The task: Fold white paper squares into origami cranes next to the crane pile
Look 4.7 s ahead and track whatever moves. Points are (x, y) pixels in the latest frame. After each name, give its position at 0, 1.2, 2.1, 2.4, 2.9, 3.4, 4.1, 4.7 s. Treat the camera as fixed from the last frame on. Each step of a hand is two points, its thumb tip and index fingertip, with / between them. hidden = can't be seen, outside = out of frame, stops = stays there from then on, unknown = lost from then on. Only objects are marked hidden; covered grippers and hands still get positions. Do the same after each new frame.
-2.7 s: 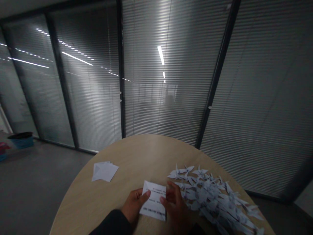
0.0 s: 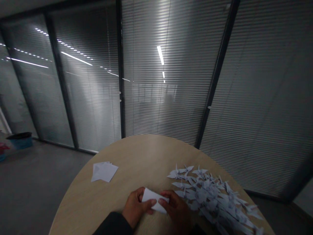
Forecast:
white paper square with printed text: (155, 200) (155, 201) (158, 202) (156, 203) (154, 205) (150, 211) (153, 204) (154, 202)
left hand: (158, 200)/(152, 199) (158, 200)/(151, 201) (157, 201)/(149, 198) (154, 195)/(149, 197) (151, 188)/(148, 200) (150, 188)/(148, 199) (153, 191)/(154, 198) (152, 193)/(151, 206)
right hand: (160, 197)/(160, 195) (160, 196)/(159, 197) (160, 197)/(159, 200) (159, 199)/(158, 204) (158, 201)/(157, 206) (152, 212)/(154, 216) (155, 206)/(157, 213) (157, 203)/(157, 209)

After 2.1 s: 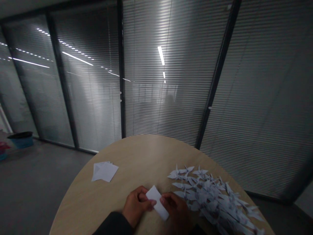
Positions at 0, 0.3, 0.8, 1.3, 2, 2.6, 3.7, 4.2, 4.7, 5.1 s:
white paper square with printed text: (158, 202) (156, 203) (155, 205) (150, 211) (153, 205) (155, 203) (158, 196) (158, 196) (158, 196) (156, 199)
left hand: (158, 201)/(150, 198) (155, 195)/(150, 197) (152, 189)/(149, 200) (150, 188)/(149, 199) (154, 192)/(154, 199) (152, 194)/(151, 206) (153, 193)/(151, 209) (154, 193)/(150, 208) (152, 191)/(154, 197) (151, 192)/(150, 202)
right hand: (161, 197)/(160, 201) (160, 199)/(159, 204) (159, 202)/(158, 206) (152, 212)/(154, 216) (156, 207)/(157, 214) (157, 204)/(158, 209) (160, 197)/(162, 207) (161, 198)/(162, 206) (161, 197)/(163, 204) (159, 199)/(161, 206)

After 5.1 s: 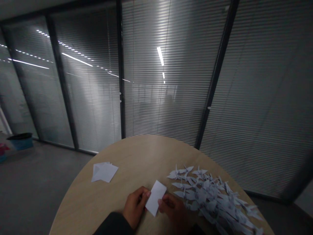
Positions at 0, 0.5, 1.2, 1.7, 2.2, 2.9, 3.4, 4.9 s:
left hand: (151, 192)/(150, 201) (149, 191)/(148, 201) (152, 195)/(156, 189) (154, 194)/(157, 193) (156, 196)/(158, 193) (145, 182)/(154, 190) (147, 186)/(150, 191) (148, 186)/(155, 192)
right hand: (158, 199)/(160, 206) (158, 201)/(160, 208) (155, 202)/(157, 206) (156, 203)/(158, 205) (155, 205)/(157, 206) (161, 194)/(161, 191) (163, 197)/(164, 184) (160, 196)/(160, 196)

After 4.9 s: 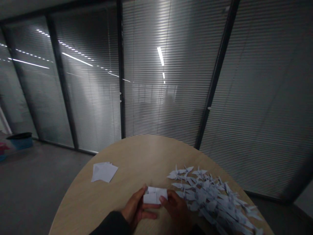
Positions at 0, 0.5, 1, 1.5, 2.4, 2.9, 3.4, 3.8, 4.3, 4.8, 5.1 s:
white paper square with printed text: (155, 196) (155, 199) (155, 200) (155, 201) (155, 201) (152, 198) (156, 203) (157, 202) (157, 202) stops
left hand: (148, 186)/(155, 192) (158, 205)/(155, 200) (158, 203)/(158, 203) (158, 202)/(158, 204) (157, 202)/(159, 204) (155, 195)/(149, 194) (159, 203)/(153, 196) (157, 201)/(152, 200) (156, 200)/(152, 200) (155, 198)/(149, 202) (155, 194)/(153, 204)
right hand: (160, 196)/(160, 197) (161, 199)/(164, 185) (160, 198)/(160, 197) (160, 197)/(160, 197) (161, 197)/(161, 197) (158, 201)/(159, 206) (159, 200)/(159, 206) (159, 199)/(159, 206) (160, 198)/(158, 205) (158, 199)/(158, 207) (158, 200)/(158, 208)

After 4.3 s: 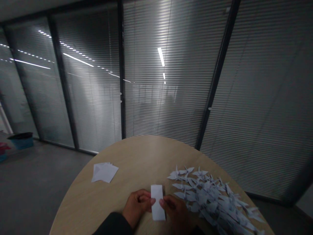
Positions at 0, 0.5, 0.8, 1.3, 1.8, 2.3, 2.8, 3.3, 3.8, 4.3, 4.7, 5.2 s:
white paper square with printed text: (157, 202) (156, 205) (157, 205) (155, 207) (154, 209) (154, 207) (158, 199) (158, 199) (158, 198) (160, 195) stops
left hand: (157, 200)/(153, 200) (156, 199)/(150, 202) (156, 195)/(154, 205) (153, 192)/(149, 208) (151, 189)/(150, 202) (152, 189)/(152, 199) (157, 198)/(153, 207) (156, 196)/(154, 209) (154, 196)/(152, 211) (154, 195)/(153, 205) stops
right hand: (160, 199)/(159, 205) (159, 200)/(158, 208) (159, 201)/(159, 209) (158, 203)/(158, 211) (156, 205)/(157, 213) (157, 204)/(157, 212) (161, 197)/(161, 204) stops

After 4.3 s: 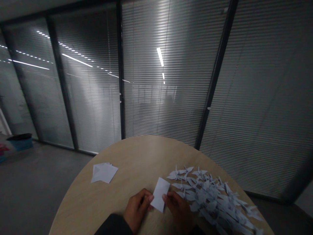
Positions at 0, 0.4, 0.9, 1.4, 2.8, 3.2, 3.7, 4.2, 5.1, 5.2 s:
white paper square with printed text: (160, 195) (158, 193) (158, 195) (155, 200) (153, 199) (155, 198) (155, 198) (158, 206) (156, 214) (154, 212)
left hand: (153, 195)/(153, 205) (152, 194)/(149, 204) (153, 194)/(151, 204) (154, 199)/(156, 186) unknown
right hand: (162, 194)/(162, 201) (162, 195)/(161, 202) (161, 194)/(161, 201) (156, 203)/(156, 204) (161, 196)/(161, 201) (164, 193)/(163, 198) (165, 193)/(164, 198) (166, 191)/(164, 195) (161, 199)/(158, 198) (162, 199)/(160, 195)

